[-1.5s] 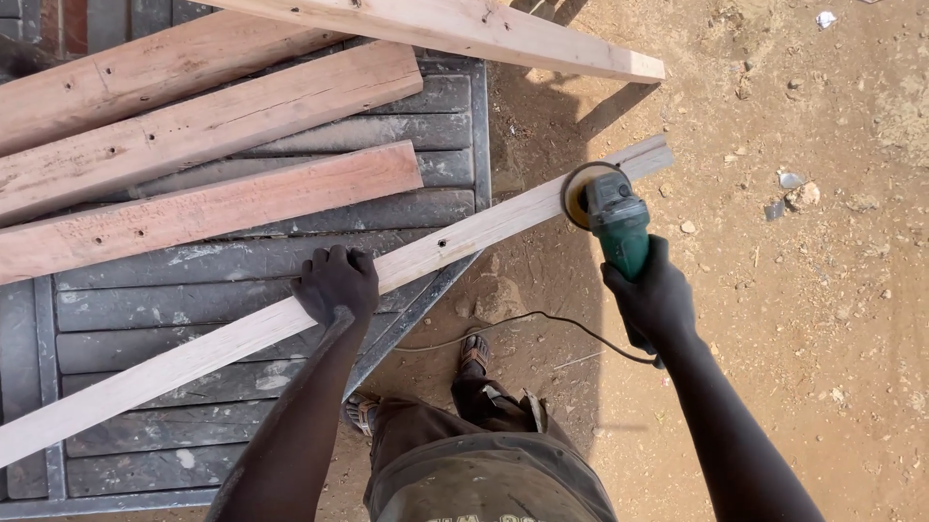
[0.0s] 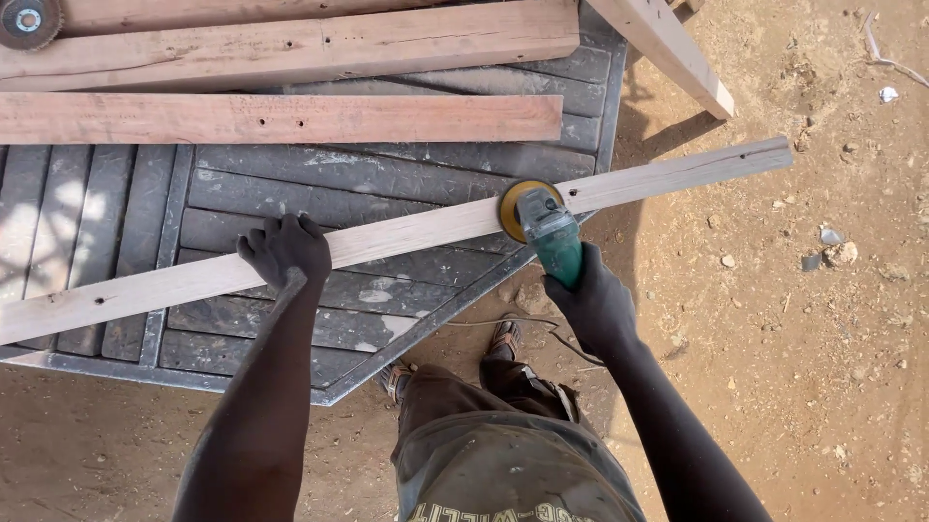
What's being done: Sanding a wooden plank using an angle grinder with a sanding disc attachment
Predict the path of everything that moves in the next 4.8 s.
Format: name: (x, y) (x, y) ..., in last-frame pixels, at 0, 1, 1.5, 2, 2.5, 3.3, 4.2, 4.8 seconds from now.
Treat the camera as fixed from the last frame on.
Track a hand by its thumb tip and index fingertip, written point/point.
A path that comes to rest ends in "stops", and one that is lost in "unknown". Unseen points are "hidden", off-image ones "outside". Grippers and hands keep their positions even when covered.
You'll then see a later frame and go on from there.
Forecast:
green angle grinder with yellow sanding disc: (555, 244) (451, 283) (593, 276) (376, 318) (604, 267) (572, 240) (751, 203) (666, 210)
long pale wooden plank with drilled holes: (348, 246) (345, 248) (355, 246) (345, 246) (352, 244) (340, 249) (356, 235) (403, 225)
left hand: (303, 216)/(296, 226) (309, 225)/(295, 220) (288, 284)/(269, 245) (286, 285)/(266, 246) (288, 287)/(276, 242) (281, 287)/(262, 247) (360, 163)/(349, 191) (497, 153)/(474, 173)
right hand: (547, 280)/(578, 255) (448, 325)/(482, 290) (563, 289)/(609, 293) (372, 355)/(409, 318) (573, 285)/(621, 285) (549, 264)/(594, 257) (720, 217)/(758, 224) (660, 243)/(689, 218)

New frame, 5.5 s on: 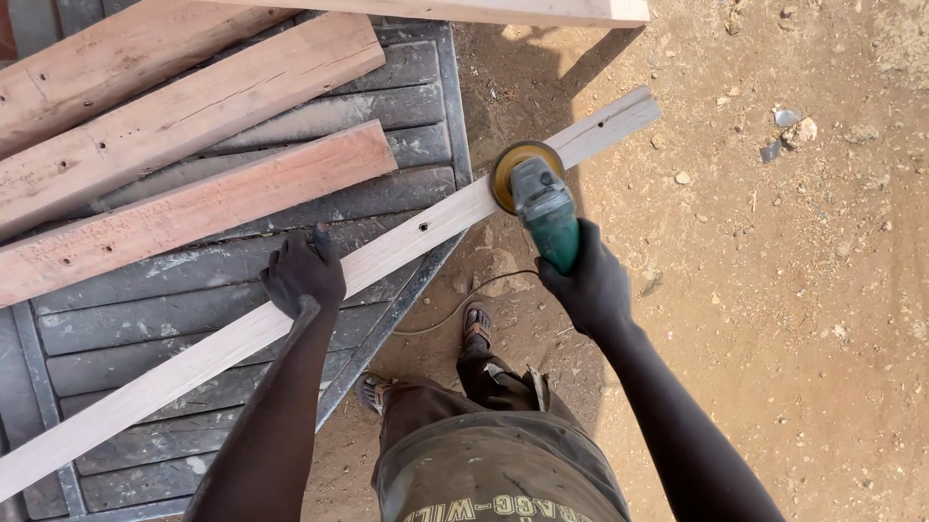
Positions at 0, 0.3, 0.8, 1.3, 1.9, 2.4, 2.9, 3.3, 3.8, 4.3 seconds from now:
green angle grinder with yellow sanding disc: (550, 223) (530, 241) (531, 238) (160, 453) (306, 392) (105, 475) outside outside outside outside
long pale wooden plank with drilled holes: (239, 336) (239, 348) (173, 395) outside outside (7, 518) outside outside outside outside
left hand: (323, 225)/(313, 249) (321, 226)/(316, 247) (243, 283)/(228, 289) (11, 501)/outside (24, 494)/outside (17, 497)/outside outside outside outside outside
right hand: (541, 264)/(576, 231) (529, 284)/(556, 238) (504, 265)/(552, 250) (156, 495)/(194, 448) (286, 415)/(333, 399) (93, 510)/(143, 475) outside outside outside outside

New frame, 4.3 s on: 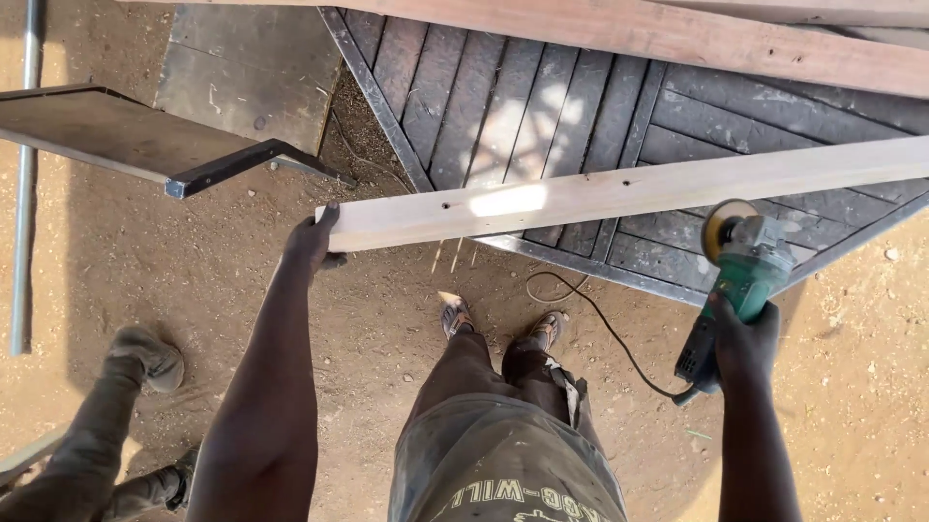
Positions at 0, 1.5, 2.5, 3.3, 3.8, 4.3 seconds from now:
green angle grinder with yellow sanding disc: (743, 287) (495, 222) (373, 236) (540, 188) (555, 174) (855, 172)
long pale wooden plank with drilled holes: (798, 170) (657, 175) (657, 175) (657, 175) (657, 175) (902, 107)
left hand: (334, 203)/(336, 222) (358, 266)/(388, 272) (378, 280)/(428, 282) (385, 235)/(393, 241) (407, 250)/(407, 257) (562, 174)/(555, 164)
right hand: (715, 297)/(739, 307) (465, 249)/(506, 233) (363, 275)/(392, 228) (514, 214)/(555, 197) (545, 211)/(575, 183) (823, 187)/(861, 187)

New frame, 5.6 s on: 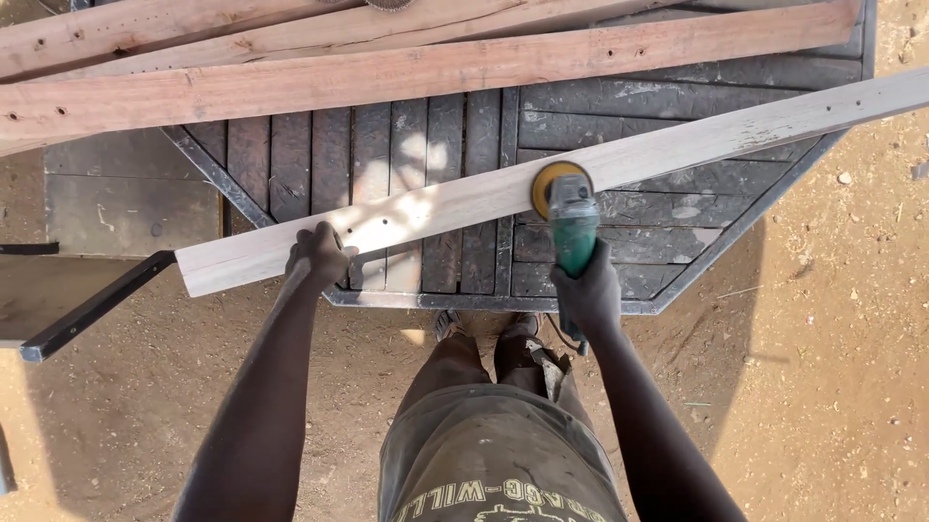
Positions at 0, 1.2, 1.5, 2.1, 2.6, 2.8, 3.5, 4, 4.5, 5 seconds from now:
green angle grinder with yellow sanding disc: (573, 239) (920, 145) (922, 134) outside (840, 117) (873, 110) (889, 128) outside outside outside
long pale wooden plank with drilled holes: (624, 161) (677, 150) (673, 147) (668, 148) (690, 142) (699, 139) (680, 145) (689, 162) (762, 144) (813, 121)
left hand: (351, 250)/(336, 246) (656, 175)/(634, 170) (638, 177)/(609, 152) (631, 185)/(602, 160) (644, 177)/(617, 153) (662, 176)/(632, 151) (687, 161)/(682, 118) (673, 191)/(674, 145) (818, 96)/(792, 110) (829, 93)/(799, 110)
right hand: (553, 269)/(586, 246) (894, 164)/(924, 159) (910, 162)/outside outside (845, 155)/(858, 112) (874, 145)/(892, 114) (890, 162)/(905, 132) outside outside outside

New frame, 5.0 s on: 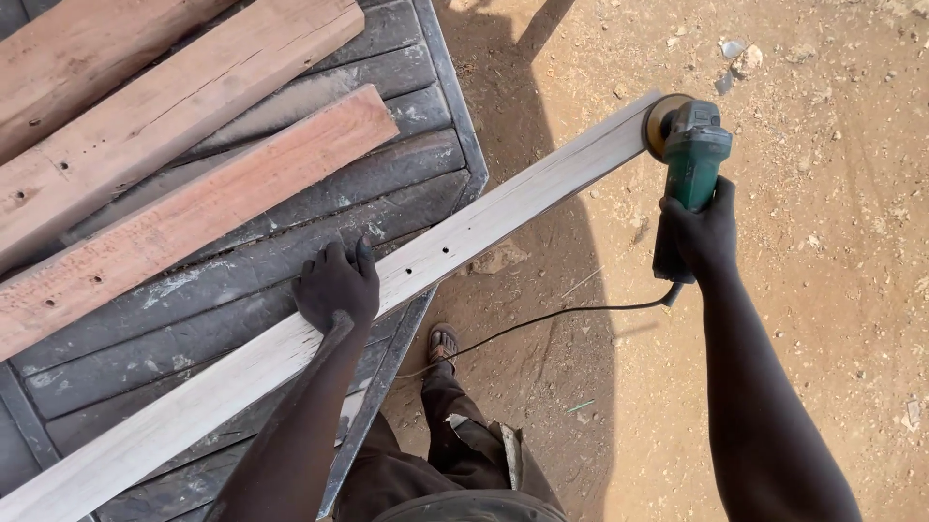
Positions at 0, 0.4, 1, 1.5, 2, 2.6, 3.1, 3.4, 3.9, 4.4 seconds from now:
green angle grinder with yellow sanding disc: (692, 174) (624, 234) (675, 189) (673, 158) (566, 210) (690, 261) (465, 371) (390, 429) outside outside
long pale wooden plank with drilled holes: (261, 362) (261, 358) (262, 364) (263, 361) (254, 369) (229, 391) (230, 378) (231, 351) (226, 338) (224, 374)
left hand: (363, 239)/(349, 262) (363, 241)/(349, 262) (362, 243)/(350, 263) (365, 241)/(355, 261) (353, 244)/(349, 262) (373, 261)/(346, 259) (199, 443)/(160, 389) (202, 416)/(179, 345) (183, 365)/(156, 335) (161, 448)/(135, 413)
right hand: (658, 200)/(702, 183) (606, 268)/(637, 234) (644, 218)/(687, 200) (649, 188)/(686, 163) (557, 254)/(589, 214) (670, 274)/(686, 277) (441, 406)/(462, 382) (364, 475)/(397, 440) outside outside

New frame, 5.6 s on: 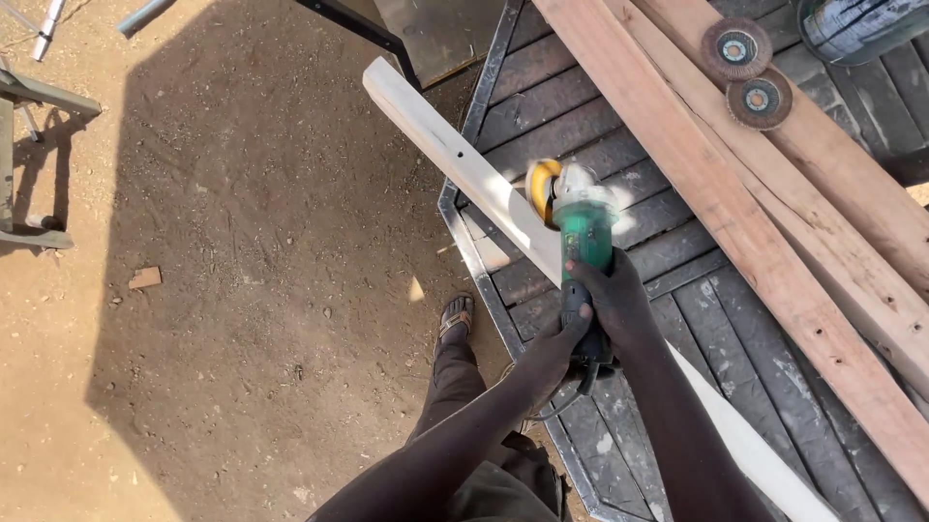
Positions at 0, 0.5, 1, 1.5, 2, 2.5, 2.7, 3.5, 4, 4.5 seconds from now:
green angle grinder with yellow sanding disc: (585, 254) (442, 69) (430, 64) (463, 102) (529, 178) (646, 293) (712, 364) outside outside outside
long pale wooden plank with drilled holes: (690, 391) (690, 391) (690, 391) (690, 391) (690, 391) (690, 391) (690, 391) (746, 443) (733, 440) (734, 449)
left hand: (600, 298)/(606, 324) (462, 69)/(479, 115) (454, 62)/(474, 114) (495, 100)/(512, 150) (560, 203)/(577, 235) (683, 323)/(698, 383) (749, 411)/(768, 456) (718, 432)/(744, 405) (696, 391)/(703, 386) (686, 418)/(713, 404)
right hand: (563, 259)/(579, 261) (425, 92)/(445, 100) (420, 84)/(438, 93) (457, 122)/(479, 132) (509, 196)/(527, 202) (620, 305)/(639, 302) (681, 372)/(699, 367) outside outside outside

